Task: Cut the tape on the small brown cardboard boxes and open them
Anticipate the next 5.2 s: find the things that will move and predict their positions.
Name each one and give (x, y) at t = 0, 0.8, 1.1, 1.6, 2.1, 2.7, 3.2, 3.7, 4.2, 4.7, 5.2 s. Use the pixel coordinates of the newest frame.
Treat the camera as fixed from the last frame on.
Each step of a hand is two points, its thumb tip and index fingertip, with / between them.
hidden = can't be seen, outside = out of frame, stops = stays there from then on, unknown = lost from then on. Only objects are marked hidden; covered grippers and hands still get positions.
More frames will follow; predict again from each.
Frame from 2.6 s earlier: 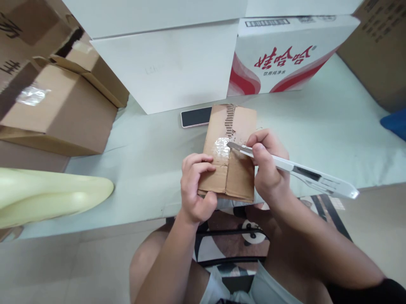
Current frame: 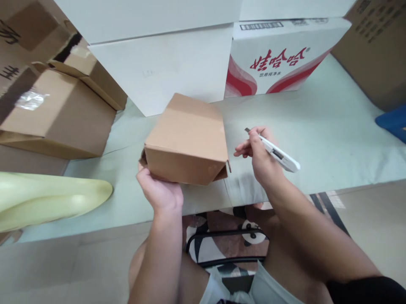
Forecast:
small brown cardboard box: (187, 142) (186, 143) (188, 141) (201, 141) (213, 145) (230, 149) stops
white utility knife: (274, 151) (259, 173) (264, 170) (280, 162) (267, 164) (318, 173) (310, 169) (307, 168) (299, 170) stops
left hand: (150, 162)/(152, 155) (153, 162)/(161, 160) (157, 161)/(162, 159) (161, 164)/(163, 161) (177, 173)/(179, 164) (197, 176)/(203, 167) stops
right hand: (248, 127)/(249, 136) (230, 154)/(238, 153) (239, 150)/(246, 147) (259, 140)/(266, 137) (245, 145)/(252, 141) (265, 146)/(266, 142) (245, 150)/(253, 154) (242, 153)/(250, 157) (240, 152)/(248, 155) stops

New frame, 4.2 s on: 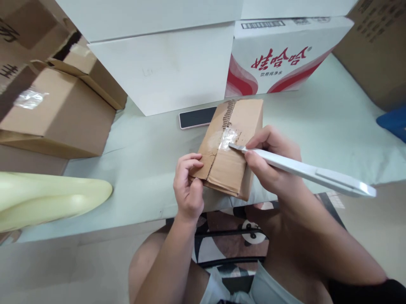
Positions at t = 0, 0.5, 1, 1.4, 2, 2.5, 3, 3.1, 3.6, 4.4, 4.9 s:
small brown cardboard box: (230, 149) (230, 148) (230, 148) (230, 148) (225, 146) (226, 145) (195, 134) (194, 130) (202, 132) (218, 130) (232, 132)
white utility knife: (303, 170) (304, 170) (303, 170) (303, 170) (286, 165) (290, 164) (314, 164) (315, 163) (287, 158) (283, 153) (292, 156)
left hand: (196, 178)/(203, 168) (196, 178)/(203, 168) (196, 178)/(203, 167) (196, 178)/(203, 167) (194, 176)/(197, 165) (200, 169)/(198, 148) (162, 151)/(175, 145) (164, 152)/(176, 143) (170, 153)/(172, 150) (186, 177)/(184, 164) (192, 187)/(204, 175)
right hand: (242, 152)/(250, 155) (243, 151)/(250, 153) (244, 151)/(249, 152) (245, 150)/(249, 152) (249, 137)/(253, 134) (254, 134)/(255, 133) (286, 125)/(284, 129) (286, 125)/(284, 129) (255, 128)/(258, 132) (256, 134)/(264, 132) (268, 135)/(276, 133)

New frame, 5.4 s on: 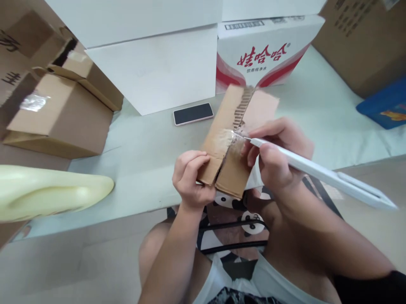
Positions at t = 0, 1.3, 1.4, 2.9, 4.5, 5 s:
small brown cardboard box: (236, 142) (203, 138) (200, 140) (218, 139) (222, 195) (197, 141)
white utility knife: hidden (257, 145) (257, 146) (304, 140) (280, 142) (295, 131)
left hand: (208, 169)/(210, 160) (170, 156)/(169, 153) (173, 156)/(174, 152) (160, 160)/(162, 176) unknown

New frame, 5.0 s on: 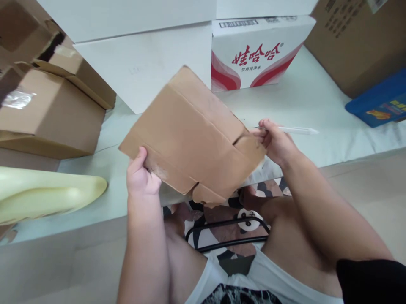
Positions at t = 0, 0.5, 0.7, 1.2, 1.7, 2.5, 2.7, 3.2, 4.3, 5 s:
small brown cardboard box: (193, 139) (189, 119) (209, 123) (384, 86) (309, 72) stops
white utility knife: (289, 129) (291, 130) (297, 142) outside (369, 97) (33, 135) (33, 141) (161, 95) (300, 148) (306, 153)
small brown cardboard box: (48, 116) (48, 116) (48, 116) (48, 116) (48, 116) outside (7, 126) (102, 120) (239, 146) (235, 146)
left hand: (145, 143)/(144, 142) (139, 142)/(146, 139) (160, 139)/(162, 140) (187, 150)/(187, 154) (185, 148)/(186, 153) (123, 163)/(127, 170) (124, 164)/(126, 172) (68, 192)/(77, 195) (190, 113)/(187, 123) (197, 121)/(193, 124)
right hand: (257, 121)/(260, 130) (263, 123)/(254, 132) (252, 142)/(254, 142) (392, 122)/outside (333, 98)/(331, 98) (46, 152)/(37, 151) (52, 154)/(40, 142) (147, 113)/(137, 96) (275, 161)/(250, 143) (277, 159)/(248, 142)

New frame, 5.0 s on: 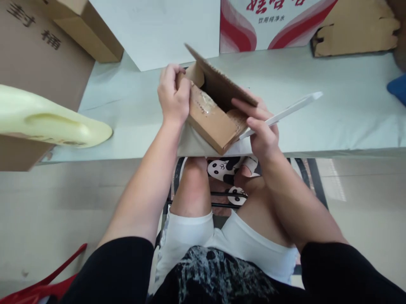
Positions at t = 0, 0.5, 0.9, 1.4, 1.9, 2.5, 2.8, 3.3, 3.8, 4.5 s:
white utility knife: (280, 116) (249, 202) (255, 209) (285, 194) (253, 194) (282, 206) (285, 202) (240, 103) (239, 99) (244, 83)
small brown cardboard box: (216, 106) (188, 140) (200, 137) (210, 138) (197, 144) (197, 150) (206, 146) (218, 148) stops
left hand: (189, 78)/(182, 80) (184, 95)/(166, 102) (203, 75)/(206, 82) (213, 104)/(211, 91) (162, 132)/(178, 135) (185, 122)/(181, 107) (197, 98)/(205, 102) (196, 93)/(201, 101) (196, 94)/(201, 101) (199, 92)/(203, 100)
right hand: (247, 118)/(228, 102) (210, 191)/(200, 152) (224, 207)/(210, 171) (279, 181)/(260, 162) (255, 185)/(232, 166) (248, 200)/(219, 179) (258, 189)/(230, 169) (200, 100)/(203, 102) (201, 97)/(205, 102) (202, 89)/(211, 99)

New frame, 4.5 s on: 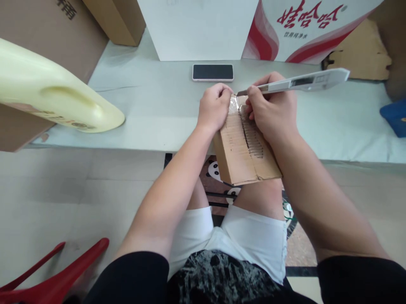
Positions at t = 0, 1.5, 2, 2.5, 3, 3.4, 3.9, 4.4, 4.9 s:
white utility knife: (293, 83) (283, 89) (289, 84) (292, 79) (295, 74) stops
left hand: (231, 88)/(233, 96) (224, 93)/(233, 98) (224, 93)/(233, 98) (224, 93)/(231, 98) (224, 93)/(231, 99) (229, 96)/(230, 100) (229, 94)/(229, 100) (224, 94)/(227, 101) (224, 94)/(228, 101)
right hand: (244, 84)/(253, 95) (248, 91)/(243, 101) (246, 92)/(242, 100) (248, 96)/(246, 105) (249, 97)/(251, 108) (247, 97)/(252, 107) (248, 98)/(252, 107) (249, 96)/(251, 104) (248, 96)/(250, 104)

